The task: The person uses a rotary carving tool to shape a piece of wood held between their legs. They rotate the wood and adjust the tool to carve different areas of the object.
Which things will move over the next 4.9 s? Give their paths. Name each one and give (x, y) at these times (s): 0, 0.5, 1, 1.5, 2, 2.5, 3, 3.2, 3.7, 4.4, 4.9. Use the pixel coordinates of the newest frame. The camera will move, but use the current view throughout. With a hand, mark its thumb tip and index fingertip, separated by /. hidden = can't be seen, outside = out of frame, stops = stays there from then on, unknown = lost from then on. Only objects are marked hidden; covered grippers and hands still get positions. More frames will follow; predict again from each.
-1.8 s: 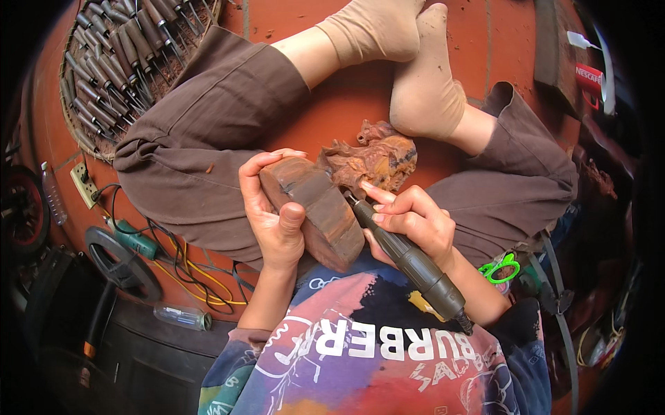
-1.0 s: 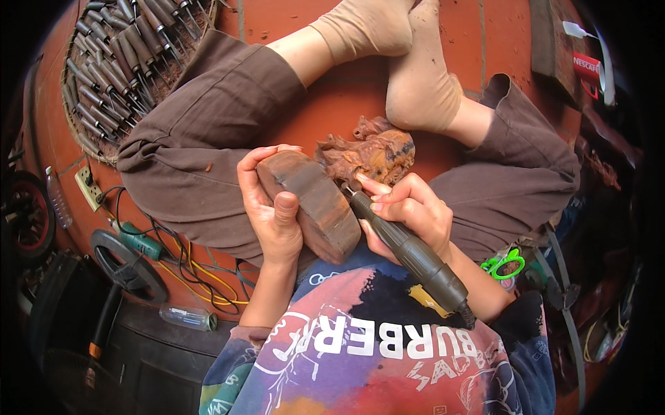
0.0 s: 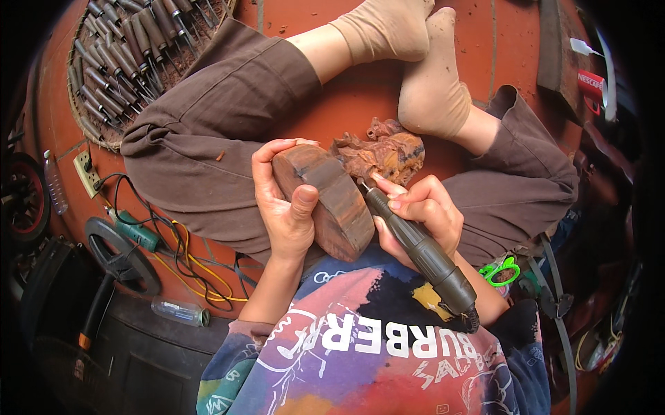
wooden carving with round base: (343, 185) (343, 183) (343, 181) (339, 177) (339, 176) (328, 130) (341, 129) (343, 125) (343, 122) (347, 118) (347, 118)
dark green rotary carving tool: (424, 252) (422, 257) (413, 252) (404, 250) (403, 248) (494, 158) (439, 217) (415, 205) (392, 192) (383, 201) (380, 202)
right hand: (377, 217)/(394, 210) (378, 222)/(396, 216) (371, 213)/(385, 210) (369, 211)/(377, 200) (366, 212)/(376, 198) (444, 146)/(459, 130) (386, 184)/(402, 175) (371, 162)/(387, 156) (361, 149)/(368, 133) (366, 156)/(369, 142) (366, 155)/(364, 141)

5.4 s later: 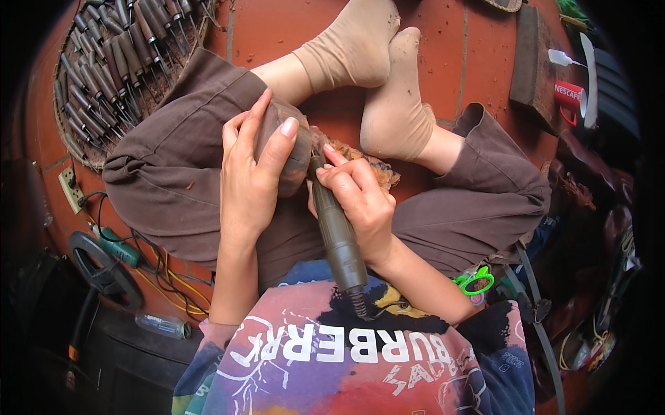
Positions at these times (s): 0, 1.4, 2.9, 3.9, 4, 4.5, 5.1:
wooden carving with round base: (304, 150) (305, 149) (323, 158) (318, 180) (318, 179) (325, 170) (319, 173)
dark green rotary carving tool: (336, 227) (334, 223) (397, 205) (417, 223) (410, 215) (416, 203) (410, 182)
left hand: (289, 125)/(265, 97) (280, 124)/(266, 93) (320, 128)/(326, 93) (320, 129)/(326, 99) (319, 127)/(326, 99) (323, 133)/(326, 101) (334, 107)/(344, 89)
right hand: (323, 184)/(322, 175) (321, 186)/(320, 168) (345, 166)/(361, 158) (364, 184)/(381, 183) (355, 180)/(373, 178) (353, 173)/(371, 170) (346, 168)/(363, 160)

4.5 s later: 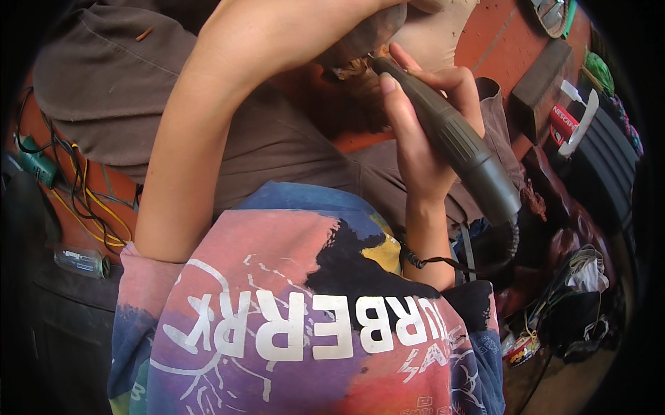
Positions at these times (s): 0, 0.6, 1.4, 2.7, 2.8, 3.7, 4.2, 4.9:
wooden carving with round base: (359, 57) (358, 53) (345, 60) (349, 35) (349, 35) (347, 33) stops
dark green rotary carving tool: (453, 139) (452, 114) (449, 113) (371, 165) (361, 155) (366, 161) (352, 167) (372, 160)
left hand: (390, 10)/outside outside outside (358, 6)/outside (355, 4)/outside unknown
right hand: (384, 77)/(409, 82) (379, 67)/(402, 68) (371, 66)/(396, 58) (343, 94)/(354, 78) (333, 93)/(354, 78) (331, 97)/(355, 79) (329, 109)/(349, 71) (331, 97)/(359, 77)

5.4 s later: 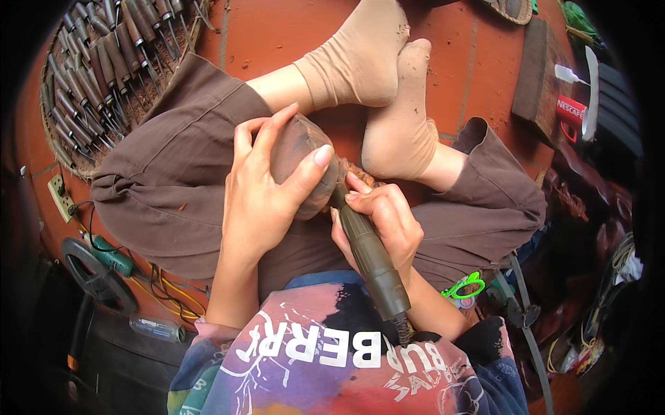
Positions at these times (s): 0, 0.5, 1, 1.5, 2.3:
wooden carving with round base: (324, 178) (323, 179) (329, 191) (332, 182) (333, 161)
dark green rotary carving tool: (370, 254) (412, 245) (429, 224) (440, 214) (419, 197)
left hand: (327, 157)/(291, 112) (341, 159)/(299, 108) (381, 149)/(331, 103) (282, 166)/(307, 102) (309, 152)/(345, 87)
right hand: (338, 213)/(354, 206) (360, 215)/(382, 212) (371, 197)/(392, 191) (386, 194)/(406, 188) (362, 173)/(379, 168)

